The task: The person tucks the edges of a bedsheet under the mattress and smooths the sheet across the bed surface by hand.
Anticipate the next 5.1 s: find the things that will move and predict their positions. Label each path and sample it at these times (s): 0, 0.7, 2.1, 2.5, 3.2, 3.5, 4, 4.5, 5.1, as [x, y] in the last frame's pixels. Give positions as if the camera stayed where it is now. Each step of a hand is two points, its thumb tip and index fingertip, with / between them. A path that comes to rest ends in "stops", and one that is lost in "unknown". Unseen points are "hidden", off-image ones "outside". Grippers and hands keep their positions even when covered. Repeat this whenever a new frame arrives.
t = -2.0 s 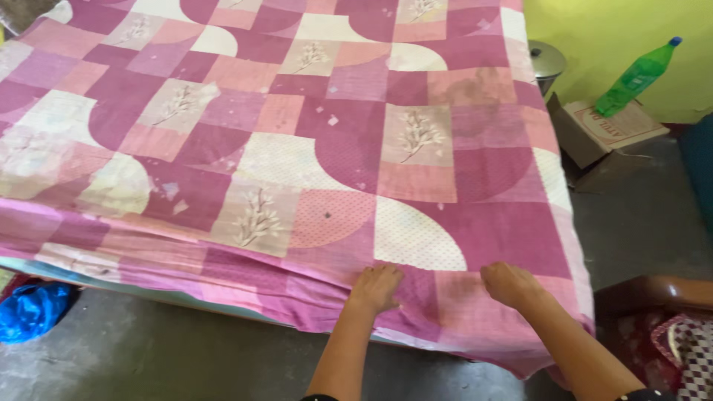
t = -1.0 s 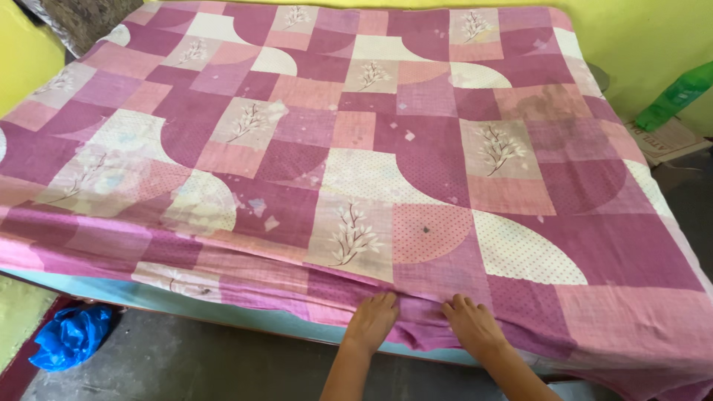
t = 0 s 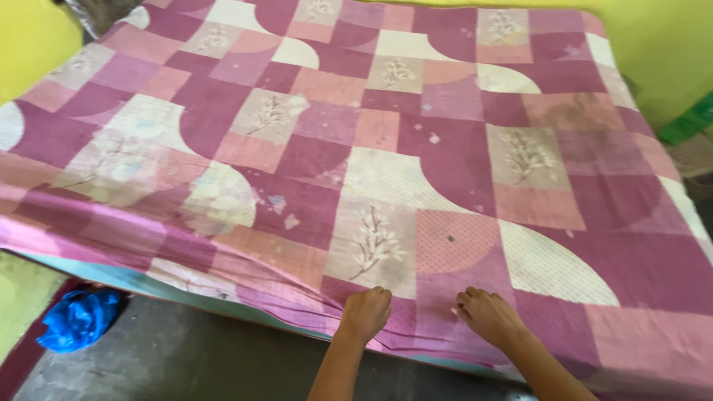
pink patchwork bedsheet: [329, 126] [311, 116] [297, 118] [281, 112] [269, 109] [266, 104] [259, 100] [230, 101] [214, 112]
left hand: [390, 304]/[383, 305] [296, 246]/[297, 248] [249, 294]/[253, 292] [208, 293]/[206, 254] [156, 276]/[146, 239] [128, 275]/[140, 231] [115, 265]/[136, 248] [114, 233]/[116, 210] [91, 256]/[94, 231]
right hand: [454, 309]/[465, 309] [354, 246]/[354, 244] [292, 270]/[298, 248] [239, 281]/[227, 256] [187, 256]/[177, 230] [150, 231]/[146, 210] [141, 236]/[143, 216] [122, 237]/[131, 215] [73, 253]/[83, 232]

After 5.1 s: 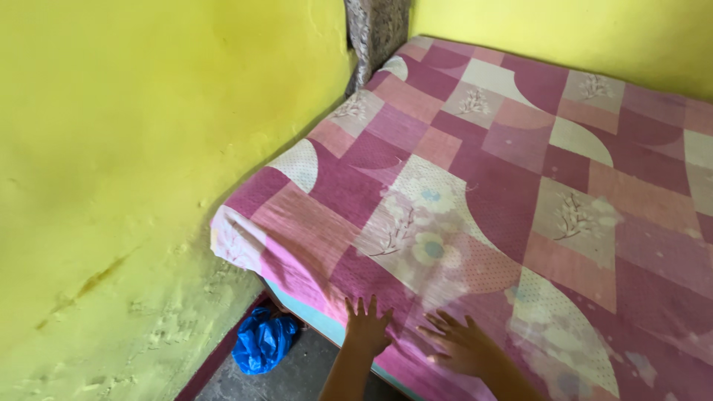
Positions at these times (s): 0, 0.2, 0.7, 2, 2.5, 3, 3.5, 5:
pink patchwork bedsheet: [652, 254] [651, 252] [540, 192] [436, 169] [423, 169] [413, 166] [410, 168] [424, 163]
left hand: [395, 342]/[390, 307] [380, 324]/[375, 291] [332, 276]/[325, 252] [277, 261]/[269, 265] [243, 251]/[227, 255] [233, 248]/[229, 253] [279, 238]/[276, 218] [288, 249]/[288, 215]
right hand: [426, 362]/[418, 328] [414, 345]/[408, 312] [375, 282]/[363, 259] [335, 251]/[324, 233] [306, 263]/[297, 244] [300, 267]/[290, 243] [299, 259]/[293, 248] [338, 279]/[343, 275]

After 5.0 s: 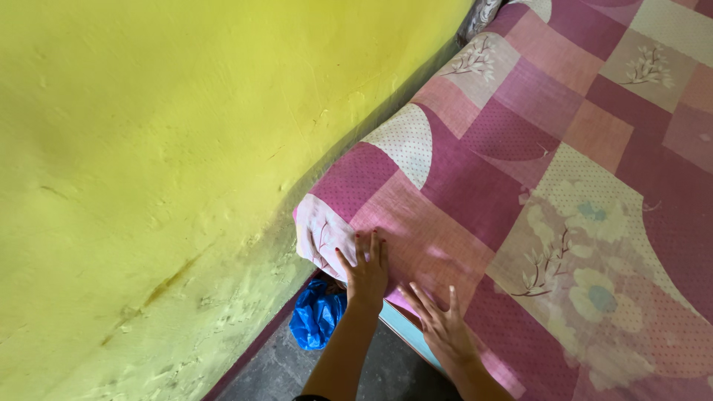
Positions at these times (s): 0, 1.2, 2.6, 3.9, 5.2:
pink patchwork bedsheet: [596, 212] [592, 207] [569, 203] [675, 247] outside
left hand: [376, 281]/[381, 239] [348, 260]/[331, 257] [313, 225]/[294, 231] [397, 278]/[392, 251] [497, 391]/[516, 355]
right hand: [435, 332]/[443, 328] [399, 291]/[391, 294] [389, 299]/[387, 310] [450, 324]/[453, 310] outside

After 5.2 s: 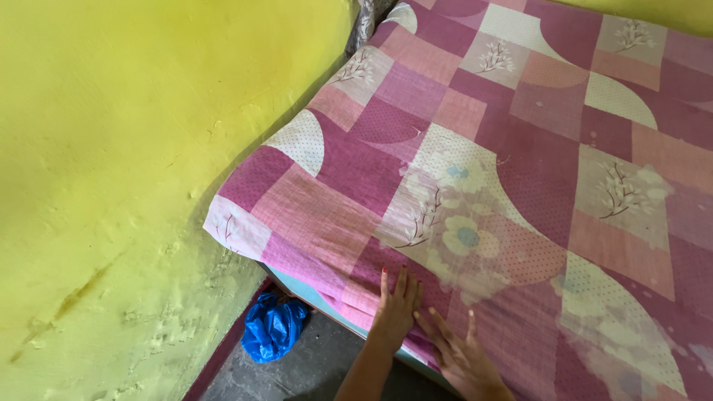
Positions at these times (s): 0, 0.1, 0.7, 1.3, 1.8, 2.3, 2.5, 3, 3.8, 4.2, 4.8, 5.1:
pink patchwork bedsheet: [635, 212] [630, 211] [648, 210] [651, 206] [626, 197] [597, 194] [591, 199] [605, 191] [690, 227] outside outside outside
left hand: [411, 314]/[420, 280] [409, 316]/[419, 277] [382, 313]/[371, 313] [402, 312]/[402, 306] [393, 312]/[367, 318] [364, 313]/[343, 307] [351, 297]/[351, 274] [368, 292]/[383, 265] [440, 374]/[457, 309] [472, 377]/[496, 353] [468, 400]/[498, 343] [484, 394]/[499, 341]
right hand: [428, 360]/[427, 342] [440, 355]/[443, 351] [450, 351]/[435, 335] [438, 358]/[431, 323] [408, 327]/[419, 294] [427, 323]/[416, 289] [428, 321]/[416, 291] [431, 327]/[417, 296] [456, 371]/[459, 316] [519, 399]/[504, 362] outside/[514, 367] outside/[525, 373]

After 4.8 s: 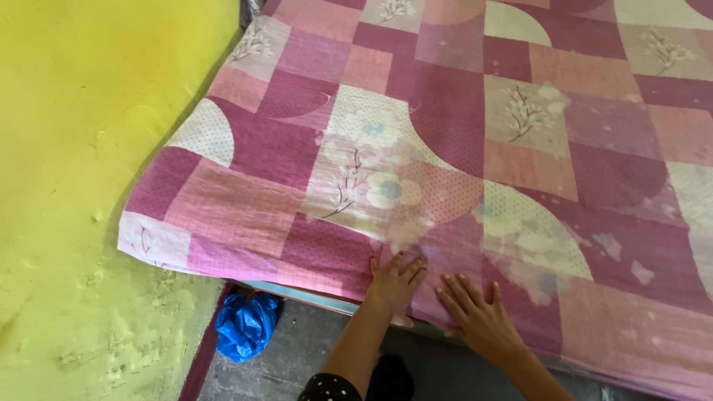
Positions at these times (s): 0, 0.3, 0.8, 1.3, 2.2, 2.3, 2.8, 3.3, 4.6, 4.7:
pink patchwork bedsheet: [610, 131] [614, 130] [619, 130] [641, 133] [669, 131] [673, 131] [671, 132] [660, 134] [672, 135] [669, 137]
left hand: [407, 327]/[426, 268] [424, 318]/[429, 266] [424, 321]/[425, 273] [475, 328]/[495, 279] [545, 320]/[559, 297] [553, 325]/[571, 303] [547, 326]/[573, 302] [553, 367]/[574, 305] [578, 356]/[576, 306] [587, 362]/[576, 307]
right hand: [448, 337]/[439, 284] [466, 320]/[450, 287] [476, 338]/[457, 292] [522, 359]/[502, 297] [642, 379]/[626, 319] [646, 367]/[635, 322] [637, 387]/[602, 366] [649, 387]/[624, 369] [667, 388]/[628, 356] outside/[631, 362]

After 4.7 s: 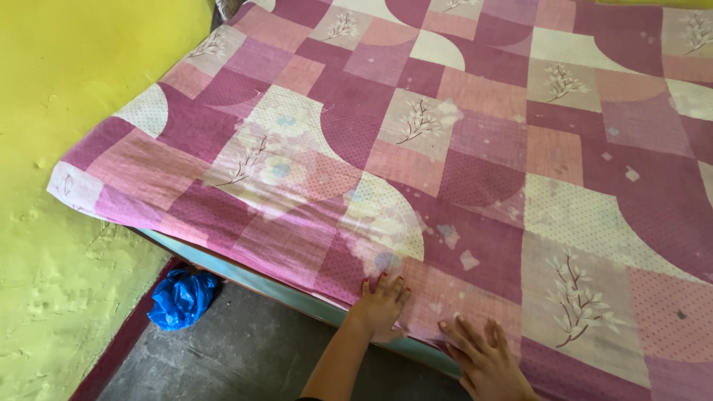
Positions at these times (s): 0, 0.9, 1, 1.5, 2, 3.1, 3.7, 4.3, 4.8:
pink patchwork bedsheet: [491, 141] [493, 138] [489, 141] [495, 137] [495, 148] [495, 144] [516, 145] [525, 148] [533, 145]
left hand: [399, 334]/[406, 286] [391, 309]/[403, 288] [392, 307]/[404, 285] [463, 296]/[450, 264] outside/[563, 366] [488, 351]/[503, 323] [491, 344]/[503, 316] [492, 342]/[500, 322] [531, 385]/[560, 343]
right hand: [461, 382]/[443, 341] [463, 366]/[454, 344] [470, 358]/[455, 339] [474, 331]/[480, 298] [608, 393]/[626, 365] outside/[539, 350] outside/[585, 379] outside/[562, 395] outside

